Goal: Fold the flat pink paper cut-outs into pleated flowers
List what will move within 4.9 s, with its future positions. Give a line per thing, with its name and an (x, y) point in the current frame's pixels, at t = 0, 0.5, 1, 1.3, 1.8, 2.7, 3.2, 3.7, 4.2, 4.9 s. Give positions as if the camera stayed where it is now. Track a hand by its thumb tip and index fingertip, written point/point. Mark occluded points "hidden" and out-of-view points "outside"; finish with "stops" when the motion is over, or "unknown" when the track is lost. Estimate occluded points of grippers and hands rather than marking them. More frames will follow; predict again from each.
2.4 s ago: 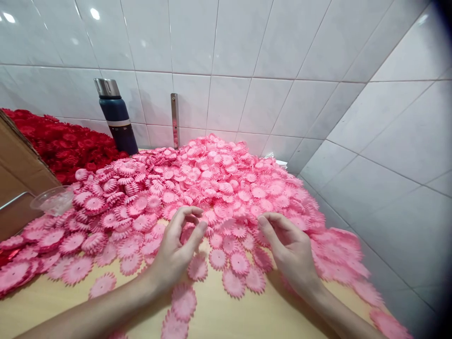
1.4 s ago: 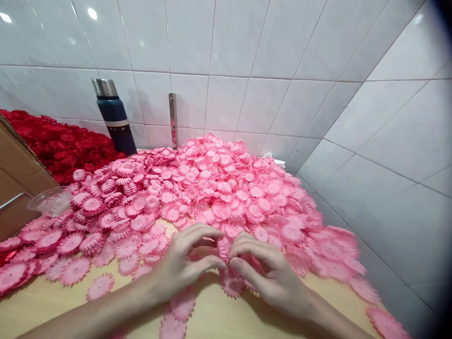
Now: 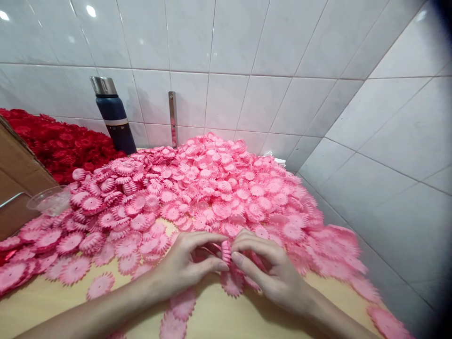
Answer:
stack of pink paper flower cut-outs: (226, 250) (226, 251) (226, 250) (224, 248) (222, 244) (225, 250) (221, 249) (225, 249) (223, 254) (207, 239)
left hand: (230, 268)/(233, 239) (231, 269)/(234, 239) (227, 261)/(232, 242) (226, 255)/(230, 239) (226, 253)/(232, 238) (228, 259)/(236, 244) (211, 245)/(220, 240) (225, 246)/(226, 257) (222, 251)/(224, 257) (212, 233)/(215, 237)
right hand: (235, 256)/(228, 265) (234, 257)/(229, 268) (235, 252)/(234, 263) (243, 243)/(241, 252) (240, 245)/(234, 253) (235, 253)/(231, 261) (238, 251)/(234, 258) (236, 254)/(233, 261) (225, 255)/(233, 268) (251, 205)/(260, 216)

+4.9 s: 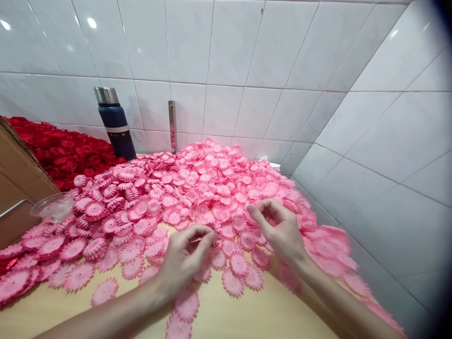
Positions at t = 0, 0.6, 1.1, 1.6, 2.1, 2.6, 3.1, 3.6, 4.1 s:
stack of pink paper flower cut-outs: (210, 241) (223, 246) (213, 234) (219, 245) (222, 250) (222, 245) (222, 247) (218, 246) (218, 245)
left hand: (214, 235)/(217, 239) (225, 260)/(228, 231) (220, 247)/(213, 223) (222, 258)/(221, 236) (225, 266)/(230, 238) (217, 247)/(219, 236) (222, 248)/(223, 251) (218, 243)/(222, 251) (218, 242)/(221, 250)
right hand: (250, 208)/(259, 218) (227, 240)/(228, 251) (247, 216)/(265, 230) (229, 243)/(223, 249) (230, 246)/(227, 257) (235, 241)/(234, 247) (230, 244)/(227, 252) (226, 250)/(224, 256) (224, 252)/(221, 257)

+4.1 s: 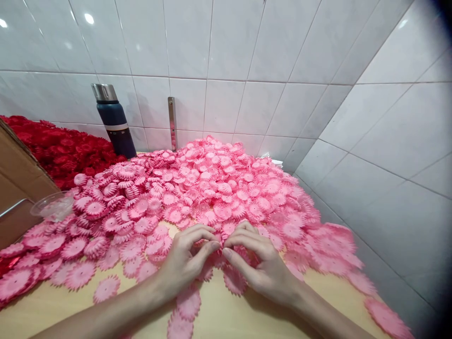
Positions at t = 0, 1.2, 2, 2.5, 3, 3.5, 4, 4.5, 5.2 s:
stack of pink paper flower cut-outs: (220, 244) (220, 242) (219, 240) (213, 238) (217, 241) (220, 245) (212, 232) (214, 232) (214, 246)
left hand: (219, 241)/(223, 248) (218, 251)/(225, 248) (216, 247)/(222, 244) (209, 233)/(213, 239) (216, 246)/(221, 247) (215, 237)/(217, 242) (209, 226)/(212, 227) (209, 232)/(217, 229) (225, 247)/(217, 254)
right hand: (226, 250)/(223, 256) (229, 244)/(226, 253) (228, 250)/(223, 256) (236, 249)/(230, 254) (222, 254)/(230, 258) (229, 252)/(235, 264) (233, 245)/(238, 257) (241, 224)/(241, 223) (235, 237)/(250, 239)

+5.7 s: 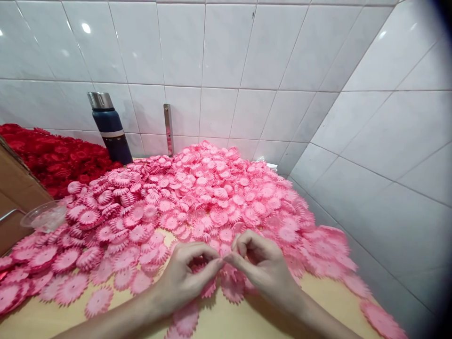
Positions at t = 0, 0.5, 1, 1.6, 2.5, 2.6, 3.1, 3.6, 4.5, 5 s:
stack of pink paper flower cut-outs: (221, 257) (204, 253) (218, 250) (222, 254) (219, 253) (219, 253) (221, 257) (210, 242) (218, 251) (219, 251)
left hand: (225, 259)/(226, 269) (211, 238)/(210, 246) (216, 255)/(225, 242) (224, 265)/(229, 244) (218, 261)/(223, 243) (218, 262)/(224, 240) (220, 261)/(231, 256) (216, 251)/(212, 225) (222, 266)/(224, 245) (223, 261)/(223, 246)
right hand: (225, 253)/(243, 262) (228, 258)/(229, 268) (222, 253)/(224, 264) (225, 253)/(230, 268) (222, 252)/(224, 253) (222, 253)/(225, 256) (227, 251)/(237, 265) (238, 235)/(236, 231) (225, 256)/(226, 255) (227, 250)/(232, 254)

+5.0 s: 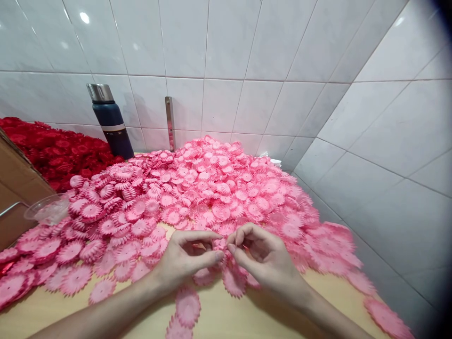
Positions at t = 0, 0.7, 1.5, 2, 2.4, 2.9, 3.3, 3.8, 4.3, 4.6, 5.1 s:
stack of pink paper flower cut-outs: (221, 246) (223, 238) (225, 250) (224, 252) (223, 250) (222, 253) (222, 253) (220, 244) (216, 235) (225, 244) (225, 247)
left hand: (225, 256)/(225, 241) (224, 249)/(224, 229) (225, 259)/(234, 235) (228, 264)/(232, 243) (227, 261)/(228, 244) (228, 268)/(221, 247) (227, 266)/(218, 258) (218, 245)/(216, 256) (209, 232)/(212, 238) (220, 248)/(226, 252) (220, 253)/(227, 258)
right hand: (229, 245)/(235, 249) (228, 248)/(231, 248) (229, 246)/(233, 247) (227, 254)/(235, 255) (230, 254)/(229, 260) (224, 261)/(224, 269) (224, 264)/(227, 269) (226, 249)/(227, 256) (239, 233)/(240, 241) (221, 256)/(226, 261) (220, 258)/(227, 265)

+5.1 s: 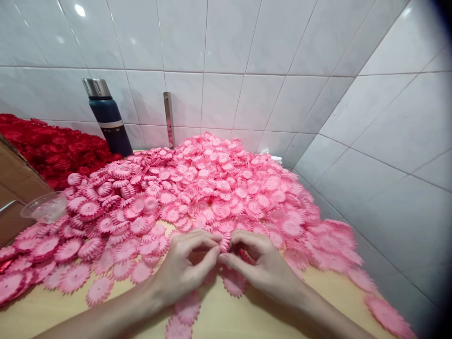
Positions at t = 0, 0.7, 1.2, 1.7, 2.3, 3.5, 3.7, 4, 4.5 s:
stack of pink paper flower cut-outs: (225, 245) (219, 235) (219, 243) (219, 242) (219, 241) (222, 243) (221, 242) (222, 245) (221, 242)
left hand: (219, 251)/(227, 256) (210, 235)/(207, 246) (205, 241)/(218, 241) (222, 245)/(224, 251) (220, 246)/(224, 253) (216, 247)/(221, 251) (215, 247)/(220, 250) (216, 247)/(221, 252) (213, 244)/(216, 251)
right hand: (219, 256)/(226, 263) (233, 235)/(241, 244) (225, 246)/(229, 253) (224, 253)/(224, 248) (224, 252)/(225, 246) (221, 253)/(228, 242) (226, 241)/(230, 231) (226, 244)/(235, 240) (237, 226)/(244, 231)

